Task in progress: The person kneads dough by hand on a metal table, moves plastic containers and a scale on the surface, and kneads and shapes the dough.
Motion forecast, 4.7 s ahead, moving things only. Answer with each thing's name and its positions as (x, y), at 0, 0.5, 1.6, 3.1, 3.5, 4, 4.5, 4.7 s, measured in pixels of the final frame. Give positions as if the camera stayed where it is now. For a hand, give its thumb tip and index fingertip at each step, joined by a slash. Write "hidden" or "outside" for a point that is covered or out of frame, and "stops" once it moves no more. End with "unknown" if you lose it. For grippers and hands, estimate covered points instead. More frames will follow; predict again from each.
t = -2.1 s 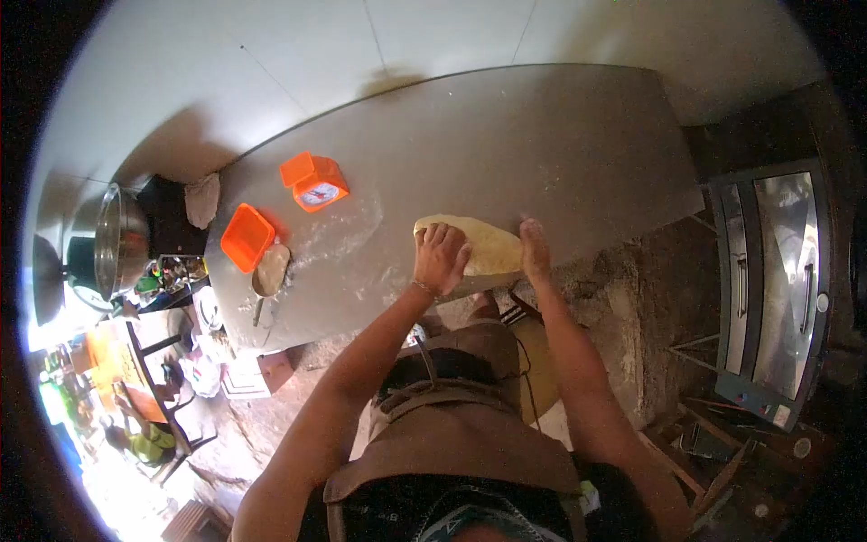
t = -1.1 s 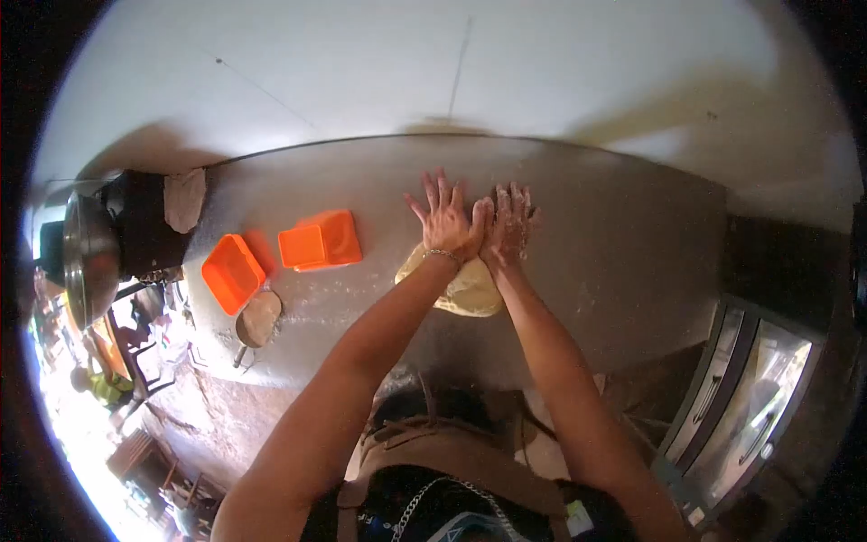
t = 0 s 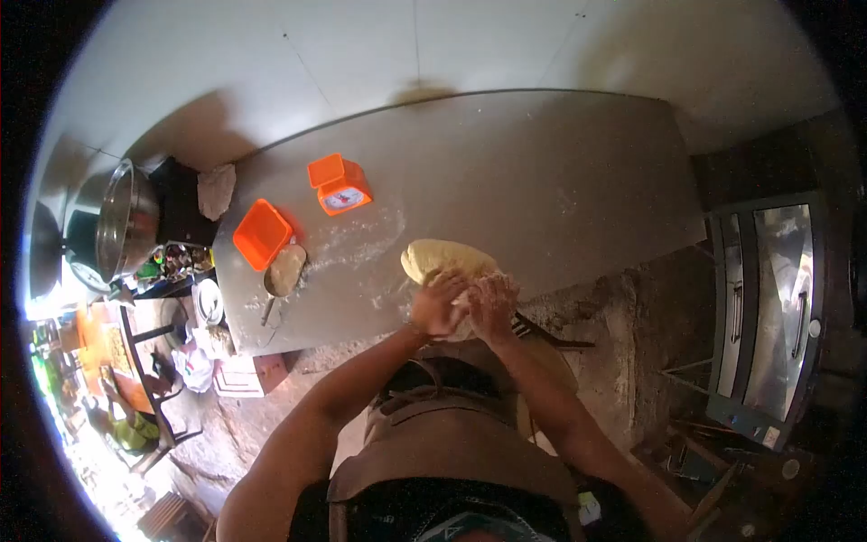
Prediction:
pale yellow dough: (450, 267) (457, 250) (463, 264) (468, 231) (456, 224) stops
left hand: (461, 296)/(458, 262) (484, 257)/(459, 215) (478, 261)/(467, 245) (460, 235)/(450, 213) (433, 247)/(423, 229) (415, 249)/(402, 237) (451, 248)/(434, 228) (465, 231)/(447, 218)
right hand: (469, 288)/(478, 269) (459, 239)/(466, 218) (470, 263)/(477, 250) (476, 211)/(481, 190) (501, 195)/(468, 193) (508, 176)/(456, 166) (507, 202)/(466, 199) (531, 196)/(475, 186)

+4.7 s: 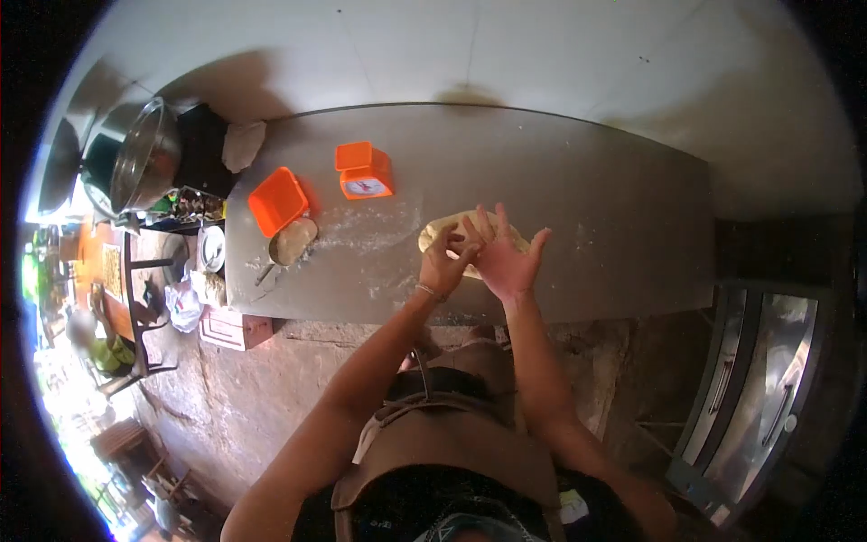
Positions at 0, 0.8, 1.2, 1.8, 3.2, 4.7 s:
pale yellow dough: (469, 241) (469, 241) (469, 241) (469, 241) (484, 246) (481, 213)
left hand: (476, 249)/(462, 231) (489, 236)/(485, 233) (485, 234)/(484, 236) (511, 247)/(509, 238) (467, 234)/(451, 221) (521, 169)/(516, 149)
right hand: (549, 230)/(497, 206) (551, 217)/(503, 199) (550, 215)/(504, 200) (533, 222)/(487, 219) (535, 231)/(521, 233) (492, 176)/(514, 157)

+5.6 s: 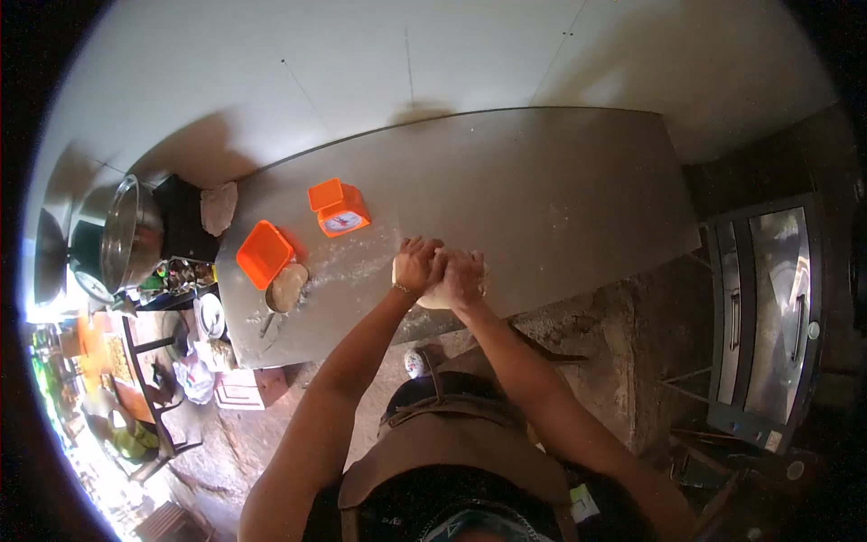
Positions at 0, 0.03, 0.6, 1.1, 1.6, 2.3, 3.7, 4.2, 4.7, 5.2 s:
pale yellow dough: (439, 285) (437, 282) (442, 227) (447, 242) (441, 271) (443, 212) (455, 241) (465, 284) (476, 252) (462, 256)
left hand: (442, 256)/(441, 248) (442, 257)/(441, 245) (453, 191)/(442, 171) (454, 194)/(438, 184) (440, 277)/(438, 261) (439, 165)/(415, 143) (453, 192)/(431, 168) (446, 258)/(439, 239) (420, 249)/(430, 257) (457, 246)/(451, 238)
right hand: (430, 273)/(439, 258) (430, 274)/(439, 257) (446, 193)/(455, 182) (452, 205)/(458, 195) (442, 272)/(450, 263) (442, 165)/(458, 146) (457, 195)/(469, 177) (472, 261)/(474, 250) (507, 237)/(518, 240) (462, 256)/(471, 255)

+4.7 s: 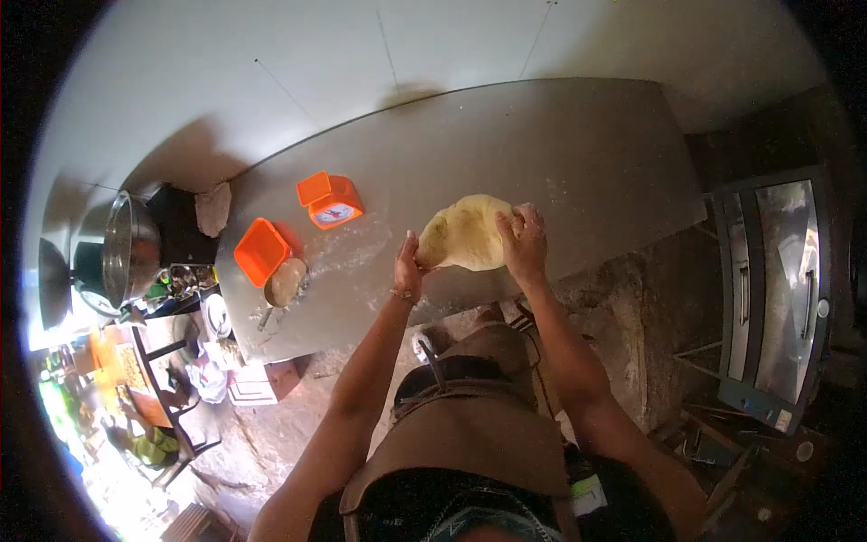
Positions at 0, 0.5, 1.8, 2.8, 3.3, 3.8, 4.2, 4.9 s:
pale yellow dough: (469, 233) (455, 239) (438, 190) (451, 179) (447, 212) (455, 264) (450, 217) (457, 217)
left hand: (412, 234)/(424, 241) (448, 229)/(443, 220) (413, 185)/(410, 175) (444, 125)/(422, 116) (456, 178)/(444, 158) (460, 292)/(444, 248) (459, 209)/(436, 175) (464, 193)/(438, 166)
right hand: (498, 216)/(512, 218) (454, 238)/(464, 237) (415, 189)/(427, 169) (454, 133)/(459, 121) (458, 182)/(463, 163) (442, 272)/(455, 246) (437, 203)/(448, 177) (440, 186)/(455, 161)

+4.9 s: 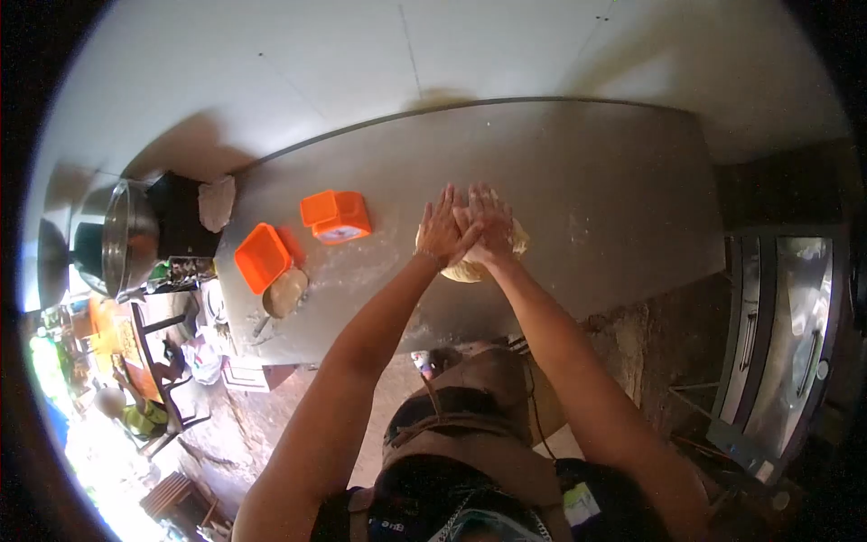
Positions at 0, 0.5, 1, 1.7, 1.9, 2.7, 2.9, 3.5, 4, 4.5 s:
pale yellow dough: (470, 251) (478, 296) (494, 247) (502, 271) (503, 291) (435, 272) (437, 254) (442, 272) (373, 334) (376, 278)
left hand: (481, 227)/(456, 191) (492, 313)/(476, 274) (513, 226)/(500, 187) (515, 291)/(503, 248) (514, 323)/(509, 281) (452, 278)/(447, 240) (456, 217)/(441, 185) (460, 244)/(444, 215) (398, 379)/(383, 337) (405, 267)/(376, 232)
right hand: (456, 214)/(476, 187) (478, 296)/(498, 272) (500, 212)/(512, 192) (499, 271)/(520, 245) (529, 286)/(537, 266) (438, 287)/(451, 255) (442, 240)/(456, 211) (444, 250)/(466, 219) (382, 367)/(389, 331) (392, 243)/(404, 214)

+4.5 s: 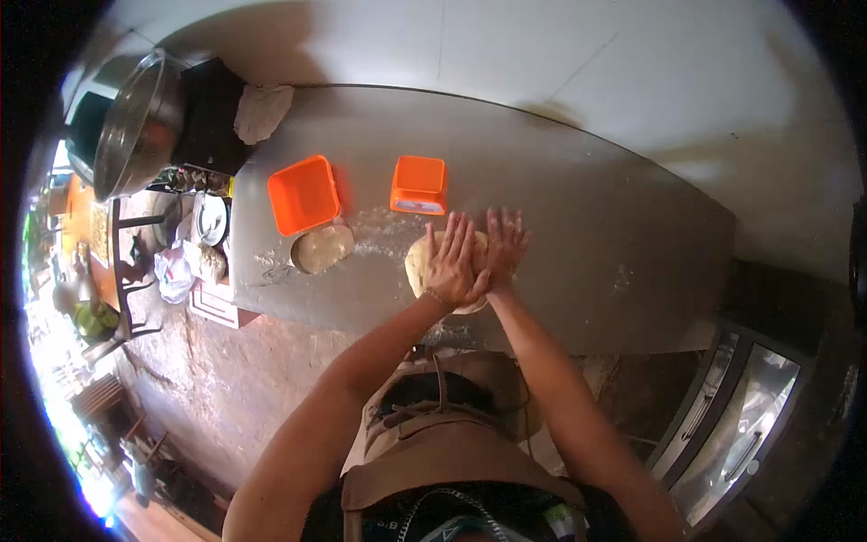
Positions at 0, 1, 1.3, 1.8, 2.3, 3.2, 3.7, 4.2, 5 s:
pale yellow dough: (444, 268) (433, 333) (486, 349) (611, 348) (622, 295) (559, 338) (538, 312) (542, 272) (549, 286)
left hand: (487, 271)/(468, 223) (409, 336)/(394, 301) (494, 363)/(484, 330) (592, 372)/(606, 337) (660, 269)/(661, 237) (556, 346)/(560, 319) (540, 351)/(545, 307) (567, 256)/(556, 211) (561, 292)/(558, 249)
right hand: (470, 236)/(491, 211) (426, 356)/(438, 329) (478, 366)/(495, 348) (586, 367)/(610, 354) (640, 269)/(653, 266) (573, 359)/(587, 339) (531, 321)/(548, 301) (555, 230)/(566, 216) (551, 261)/(568, 249)

